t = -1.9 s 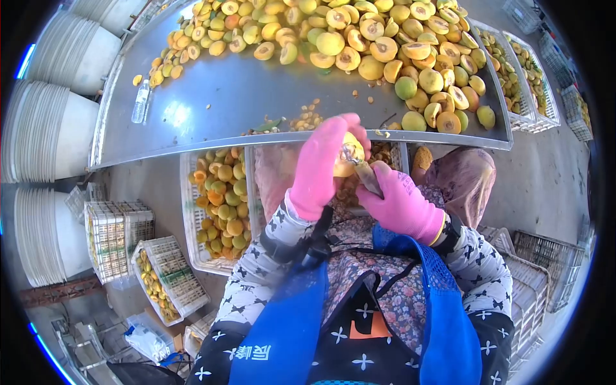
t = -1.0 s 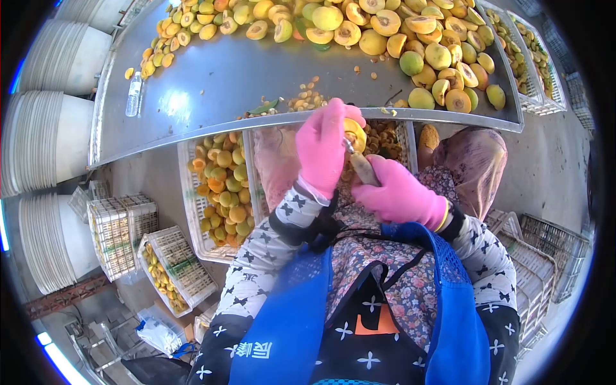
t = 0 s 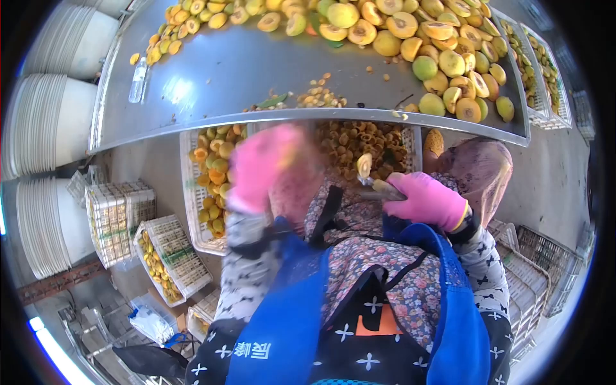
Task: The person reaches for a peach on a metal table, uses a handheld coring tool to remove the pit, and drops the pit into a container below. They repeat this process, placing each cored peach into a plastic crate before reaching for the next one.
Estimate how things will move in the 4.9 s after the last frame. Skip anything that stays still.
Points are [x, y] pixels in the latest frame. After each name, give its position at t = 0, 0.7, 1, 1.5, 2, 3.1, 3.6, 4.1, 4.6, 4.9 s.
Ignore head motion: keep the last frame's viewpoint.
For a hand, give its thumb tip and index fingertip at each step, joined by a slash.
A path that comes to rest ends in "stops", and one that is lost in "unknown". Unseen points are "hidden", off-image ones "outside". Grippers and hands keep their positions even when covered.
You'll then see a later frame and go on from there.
metal coring tool: [382, 187] [454, 148] [425, 112] [405, 102] [382, 128] [365, 151] [359, 160] [376, 180] [438, 144] [446, 155]
greenish peach half: [424, 67] [425, 70] [397, 91] [353, 103] [354, 117] [355, 121] [350, 131] [320, 142] hidden hidden
peach pit: hidden hidden hidden hidden hidden hidden hidden [359, 159] [426, 124] [434, 136]
left hand: [285, 144]/[282, 137] [432, 85]/[425, 57] [380, 74]/[385, 61] [315, 91]/[345, 55] [332, 92]/[355, 69] [327, 87]/[357, 99] [324, 97]/[356, 111] [328, 118]/[335, 129] [364, 59]/[358, 53] [424, 55]/[413, 34]
right hand: [391, 204]/[397, 193] [453, 165]/[457, 155] [417, 131]/[411, 129] [398, 119]/[412, 101] [384, 147]/[390, 117] [361, 183]/[368, 165] [354, 185]/[362, 177] [375, 214]/[372, 207] [440, 161]/[447, 153] [448, 170]/[453, 155]

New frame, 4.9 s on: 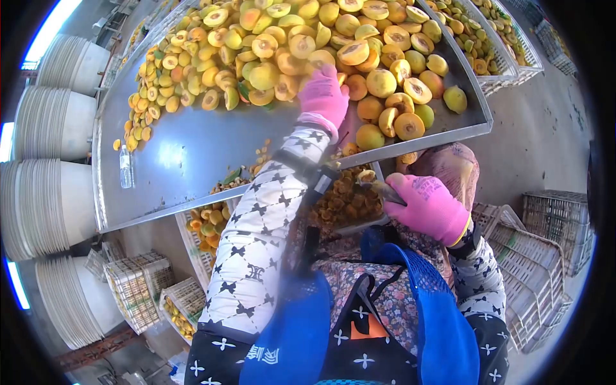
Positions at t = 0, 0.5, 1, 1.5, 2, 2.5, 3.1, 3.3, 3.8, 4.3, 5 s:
metal coring tool: [384, 190] [352, 192] [314, 220] [304, 206] [290, 252] [287, 234] [299, 208] [301, 205] [291, 216] [287, 223] [292, 219]
orange-yellow peach half: [340, 82] [263, 181] [278, 194] [274, 209] [265, 201] [254, 201] [271, 196] [277, 202] [268, 200] [275, 201] [277, 200]
peach pit: [367, 176] [339, 172] hidden hidden hidden hidden hidden hidden hidden hidden hidden
left hand: [348, 86]/[332, 68] [249, 180]/[265, 150] [252, 191]/[266, 165] [248, 202]/[260, 181] [234, 194]/[250, 175] [227, 196]/[240, 172] [257, 193]/[258, 175] [259, 193]/[264, 176] [259, 197]/[261, 181] [247, 186]/[273, 186] [247, 195]/[272, 184]
right hand: [388, 205]/[393, 186] [354, 204]/[359, 184] [316, 237]/[317, 212] [311, 221]/[307, 197] [296, 263]/[295, 251] [294, 248]/[291, 231] [303, 227]/[304, 213] [309, 221]/[308, 204] [294, 234]/[296, 220] [289, 253]/[291, 246] [292, 244]/[299, 235]

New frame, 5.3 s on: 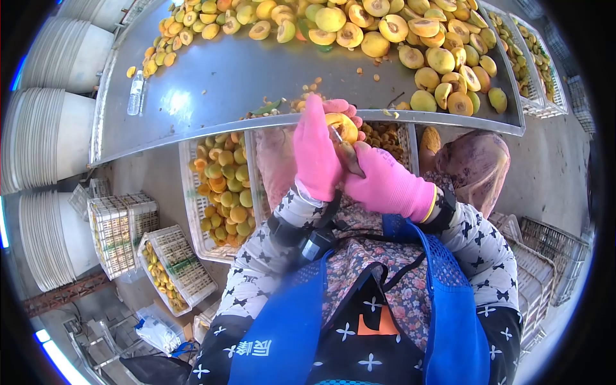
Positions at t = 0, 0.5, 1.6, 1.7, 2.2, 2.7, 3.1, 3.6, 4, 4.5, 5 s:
metal coring tool: [346, 153] [372, 164] [429, 108] [418, 100] [399, 85] [426, 90] [389, 122] [375, 131] [355, 142] [380, 138] [367, 138]
orange-yellow peach half: [341, 129] [316, 124] hidden hidden hidden hidden hidden hidden hidden hidden hidden
large yellow peach half: [330, 19] [330, 19] [324, 24] [327, 32] [364, 81] [363, 106] [362, 113] [359, 111] [349, 112] [324, 112] [343, 126]
left hand: [313, 99]/[342, 107] [314, 106]/[317, 97] [326, 18]/[326, 14] [302, 19]/[330, 15] [325, 78]/[344, 35] [328, 101]/[354, 57] [340, 89]/[358, 65] [341, 76]/[367, 73] [350, 101]/[338, 73] [285, 99]/[313, 76] [307, 113]/[333, 87]
right hand: [344, 180]/[355, 168] [373, 196]/[370, 192] [426, 129]/[430, 114] [412, 119]/[418, 94] [387, 103]/[377, 96] [409, 117]/[421, 76] [395, 143]/[403, 118] [372, 163]/[383, 140] [349, 172]/[358, 152] [373, 160]/[384, 142] [367, 157]/[379, 140]

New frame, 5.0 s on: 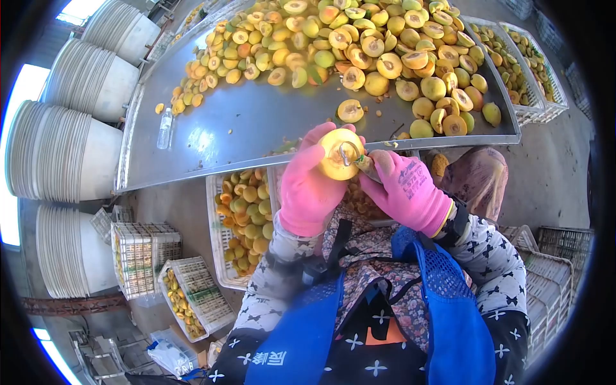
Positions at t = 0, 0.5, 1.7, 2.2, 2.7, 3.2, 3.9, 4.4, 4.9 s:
metal coring tool: [364, 164] [352, 167] [367, 164] [372, 143] [367, 162] [361, 189] [347, 203] [358, 203] [378, 208]
large yellow peach half: [341, 154] [329, 143] [339, 161] [345, 153] [339, 160] [338, 167] [336, 175] [343, 182] [257, 201]
left hand: [313, 146]/[333, 125] [327, 134]/[328, 115] [327, 144]/[344, 128] [322, 152]/[327, 119] [315, 153]/[334, 126] [339, 160]/[342, 142] [332, 168]/[339, 163] [341, 166]/[354, 163] [256, 193]/[253, 180]
right hand: [365, 179]/[374, 164] [347, 193]/[352, 173] [373, 177]/[376, 163] [365, 164]/[371, 142] [369, 179]/[374, 159] [357, 212]/[364, 196] [341, 226]/[342, 226] [358, 225]/[362, 225] [378, 223]/[378, 208]

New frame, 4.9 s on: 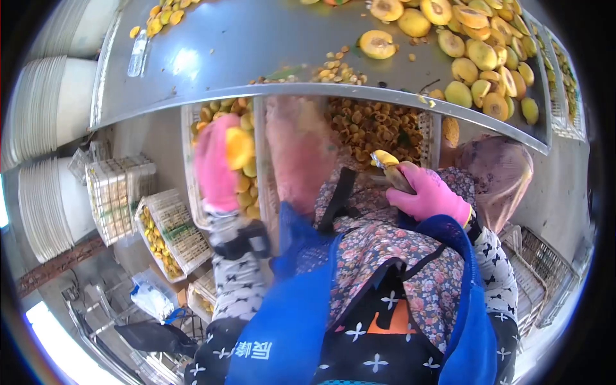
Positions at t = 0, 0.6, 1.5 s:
metal coring tool: [395, 176] [457, 150] [408, 162]
yellow peach half: [377, 44] [386, 46] [356, 146]
peach pit: [385, 158] [452, 123] hidden
left hand: [238, 136]/[235, 118] [386, 58]/[379, 27] [374, 138]/[373, 103]
right hand: [392, 196]/[394, 174] [451, 168]/[457, 152] [397, 182]/[397, 181]

